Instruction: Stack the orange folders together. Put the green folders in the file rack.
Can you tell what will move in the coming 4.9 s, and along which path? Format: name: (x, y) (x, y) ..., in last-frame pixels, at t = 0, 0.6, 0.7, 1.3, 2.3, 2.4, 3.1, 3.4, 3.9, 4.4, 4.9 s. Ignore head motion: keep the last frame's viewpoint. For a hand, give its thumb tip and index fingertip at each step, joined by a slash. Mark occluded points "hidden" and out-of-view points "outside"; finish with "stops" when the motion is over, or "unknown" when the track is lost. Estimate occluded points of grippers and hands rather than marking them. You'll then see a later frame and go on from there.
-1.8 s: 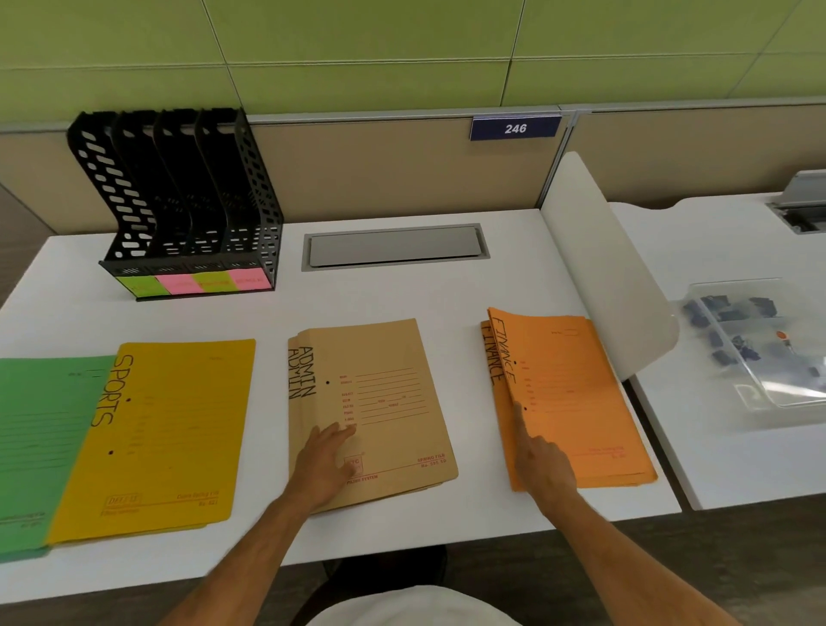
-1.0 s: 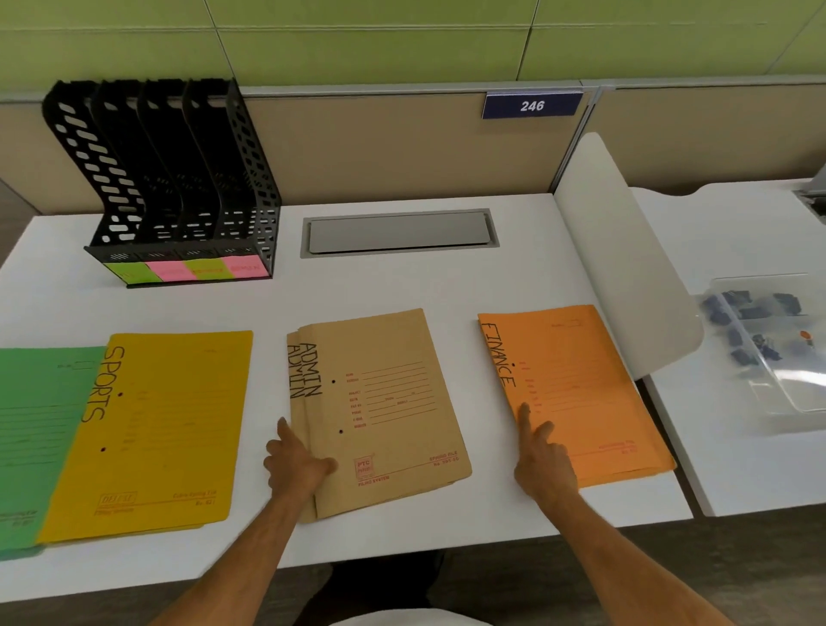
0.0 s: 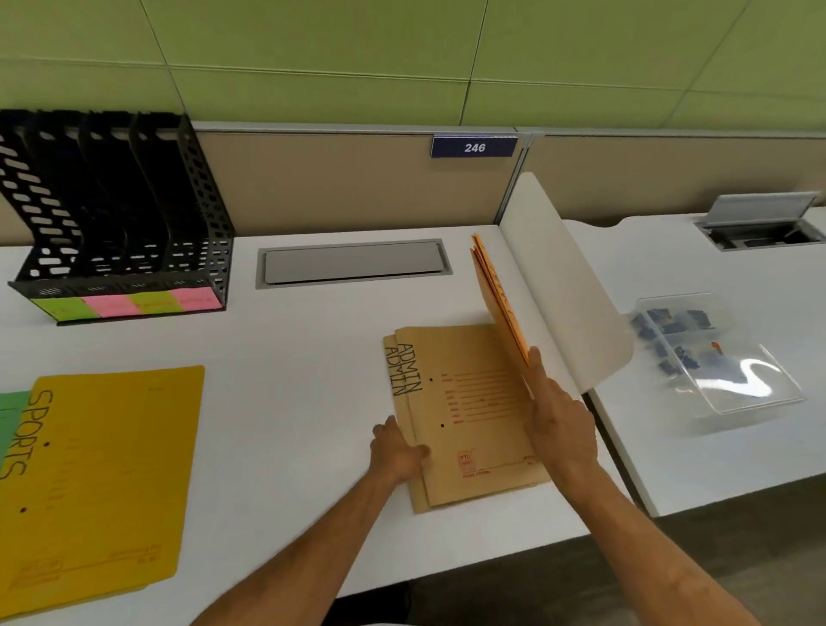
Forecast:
bright green HR folder: (8, 416) (8, 416) (8, 416) (8, 416) (8, 416) (8, 416) (8, 416) (8, 416) outside outside outside
yellow SPORTS folder with faint print: (93, 484) (93, 484) (93, 484) (93, 484) (93, 484) (93, 484) (93, 484) (93, 484) (139, 468) (160, 461) (178, 476)
light orange FINANCE folder: (506, 316) (336, 418) (329, 424) (316, 440) (336, 432) stops
darker orange FINANCE folder: (494, 310) (404, 384) (393, 383) (326, 538) (255, 422) (251, 443) stops
brown ADMIN folder: (475, 410) (477, 407) (477, 407) (482, 403) (519, 399) (517, 399) (451, 349) stops
brown ADMIN folder: (398, 394) (401, 405) (401, 406) (404, 416) (431, 381) stops
left hand: (430, 450)/(403, 423) (300, 446)/(299, 420) (275, 455)/(272, 431) (277, 469)/(232, 428) (266, 456)/(244, 428) (259, 462)/(229, 435) (68, 527)/(53, 487) outside outside outside outside
right hand: (534, 408)/(540, 351) (362, 448)/(361, 426) (405, 446)/(406, 419) (428, 482)/(435, 421) (460, 468)/(467, 413) (446, 462)/(455, 412) (197, 514)/(207, 456) (46, 570)/(54, 505) (40, 616)/(37, 557) (38, 595)/(53, 550) (34, 588)/(49, 555)

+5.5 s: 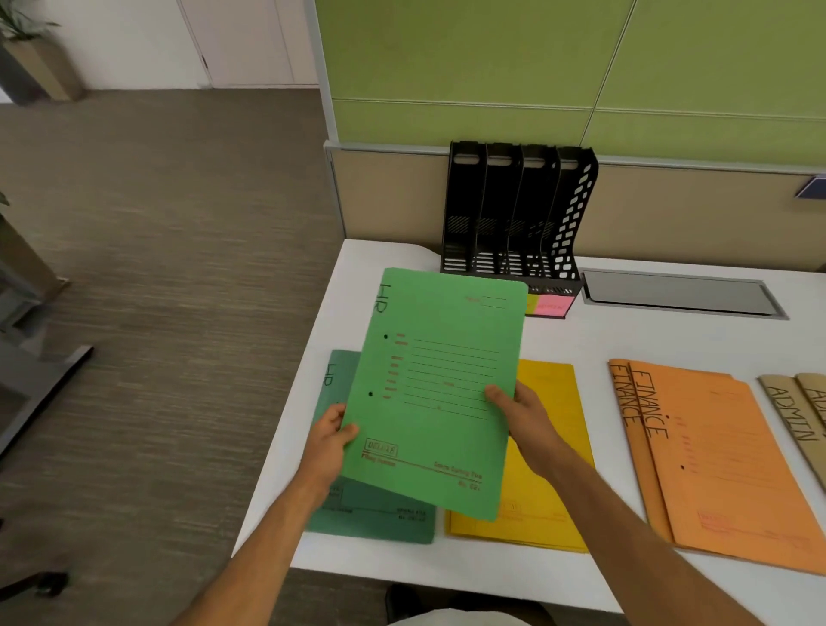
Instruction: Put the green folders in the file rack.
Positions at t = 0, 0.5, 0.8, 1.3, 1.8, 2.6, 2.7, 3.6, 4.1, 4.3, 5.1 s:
bright green HR folder: (436, 387) (502, 308) (542, 218) (489, 135) (466, 160) (460, 201) stops
teal green HR folder: (355, 497) (355, 497) (355, 497) (355, 497) (355, 497) (355, 497) (355, 497) (379, 446) (369, 415) (390, 388) (489, 217)
left hand: (353, 426)/(362, 409) (402, 389)/(401, 367) (382, 383)/(381, 341) (373, 372)/(383, 321) (374, 377)/(383, 324) (357, 415)/(344, 368) (351, 439)/(336, 389) (321, 505)/(301, 477) (289, 460)/(298, 441) (303, 428)/(314, 410) (370, 359)/(368, 329)
right hand: (489, 388)/(481, 377) (532, 337)/(524, 341) (545, 270)/(542, 277) (497, 194)/(498, 199) (463, 219)/(470, 229) (436, 396)/(440, 371) (433, 435)/(434, 407) (460, 576)/(465, 517) (456, 468)/(475, 443) (446, 416)/(465, 399) (494, 252)/(483, 251)

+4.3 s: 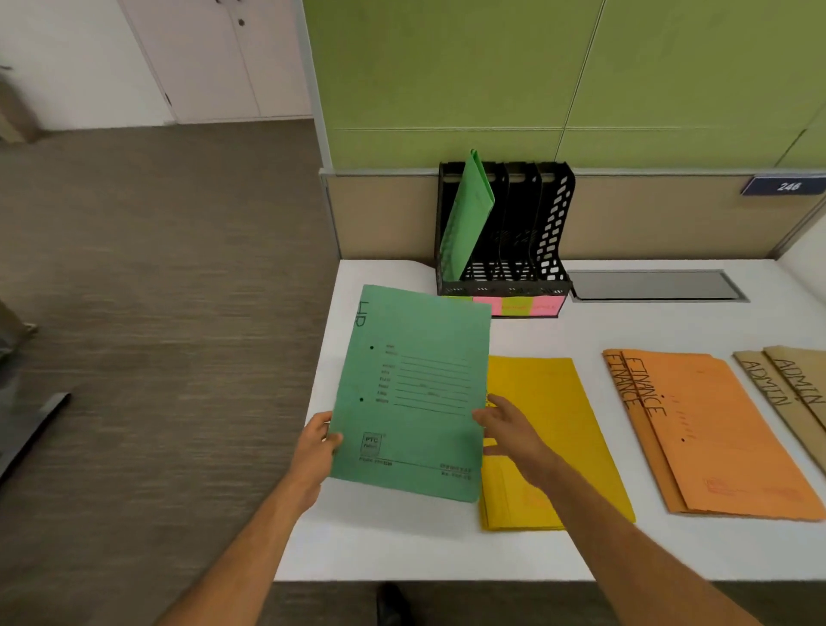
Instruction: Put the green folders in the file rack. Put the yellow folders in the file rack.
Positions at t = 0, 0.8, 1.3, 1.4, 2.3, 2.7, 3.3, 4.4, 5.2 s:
teal green HR folder: (416, 391) (501, 232) (487, 178) (479, 177) (458, 208) stops
yellow SPORTS folder with faint print: (552, 432) (552, 432) (552, 432) (552, 432) (552, 432) (552, 432) (536, 437) (586, 311) (522, 178)
left hand: (334, 439)/(344, 420) (388, 369)/(380, 341) (383, 372)/(385, 331) (382, 374)/(386, 330) (407, 388)/(403, 357) (465, 439)/(455, 407) (507, 460)/(483, 433) (471, 368)/(463, 349) (448, 360)/(444, 327)
right hand: (474, 411)/(486, 395) (504, 256)/(494, 256) (485, 208)/(487, 208) (478, 212)/(480, 212) (503, 348)/(502, 339) (565, 441)/(564, 422) (606, 472)/(608, 445) (628, 318)/(621, 318) (532, 204)/(534, 199)

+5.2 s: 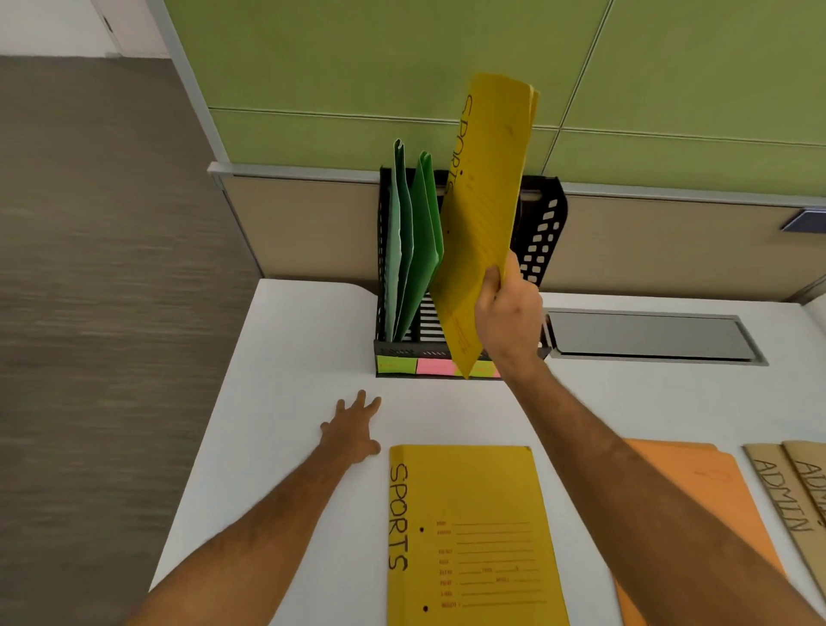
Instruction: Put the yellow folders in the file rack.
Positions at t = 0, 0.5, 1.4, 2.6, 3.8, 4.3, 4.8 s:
yellow SPORTS folder with faint print: (484, 219) (465, 192) (448, 230) stops
yellow SPORTS folder with red print: (471, 549) (471, 549) (471, 549) (461, 541) (464, 512) (477, 492) (586, 429)
left hand: (376, 449)/(377, 396) (374, 453)/(377, 397) (373, 450)/(375, 397) outside/(389, 569) (389, 583)/(397, 548) (388, 517)/(399, 489) (404, 462)/(395, 420)
right hand: (495, 266)/(500, 252) (451, 274)/(473, 243) (431, 333)/(437, 323) outside/(533, 604) (542, 579)/(567, 538) (556, 553)/(541, 508) (646, 464)/(647, 449)

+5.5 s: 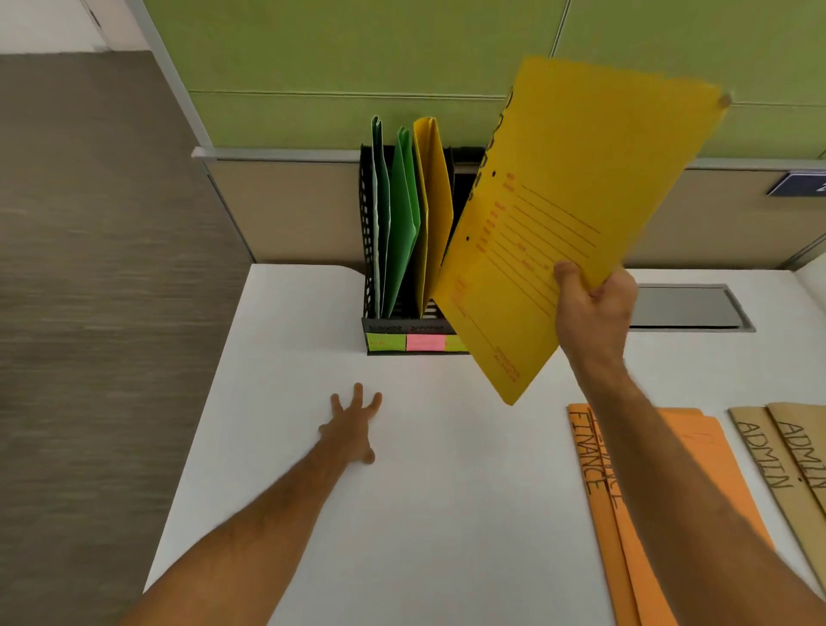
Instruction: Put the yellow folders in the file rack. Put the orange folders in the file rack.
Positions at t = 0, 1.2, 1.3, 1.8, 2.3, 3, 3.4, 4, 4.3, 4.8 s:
yellow SPORTS folder with red print: (568, 219) (442, 164) (435, 194) (444, 207) (439, 218) stops
light orange FINANCE folder: (710, 484) (710, 484) (710, 484) (710, 484) (710, 484) (710, 484) (710, 484) (675, 523) (669, 510) (615, 460)
left hand: (368, 463)/(378, 396) (368, 462)/(376, 395) (369, 461)/(377, 394) (369, 461)/(375, 394) (362, 518)/(364, 460) (537, 578)/(528, 519) (668, 623)/(655, 568) outside/(655, 579) (658, 606)/(666, 577) (583, 554)/(567, 519)
right hand: (564, 259)/(557, 252) (426, 246)/(429, 226) (424, 273)/(426, 253) (424, 324)/(426, 299) (472, 497)/(474, 448) (672, 595)/(679, 540) outside/(795, 580) (806, 615)/(803, 573) (815, 604)/(796, 561) (716, 556)/(703, 524)

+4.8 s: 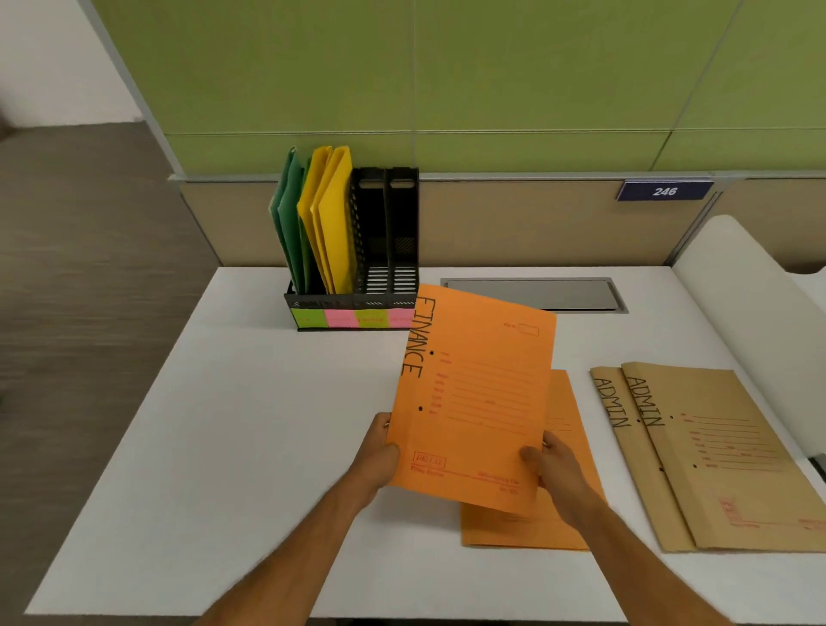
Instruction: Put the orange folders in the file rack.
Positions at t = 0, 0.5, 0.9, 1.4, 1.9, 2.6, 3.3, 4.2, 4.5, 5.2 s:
light orange FINANCE folder: (474, 398) (356, 384) (343, 384) (373, 286) (392, 191) (368, 171) (361, 200) (360, 221) stops
darker orange FINANCE folder: (549, 465) (549, 465) (549, 465) (549, 465) (549, 465) (549, 465) (549, 465) (549, 465) (549, 465) (517, 451)
left hand: (408, 441)/(403, 420) (298, 440)/(316, 413) (289, 425)/(310, 399) (312, 369)/(313, 345) (310, 385)/(322, 345) (312, 387)/(323, 346) (313, 387)/(324, 345) (370, 446)/(370, 414) (431, 479)/(427, 446) (489, 515)/(471, 477)
right hand: (521, 451)/(516, 430) (414, 432)/(415, 413) (393, 414)/(401, 402) (409, 328)/(407, 322) (400, 250)/(398, 250) (368, 210)/(376, 205) (353, 278)/(360, 262) (489, 443)/(504, 413) (548, 481)/(562, 447) (580, 510)/(600, 482)

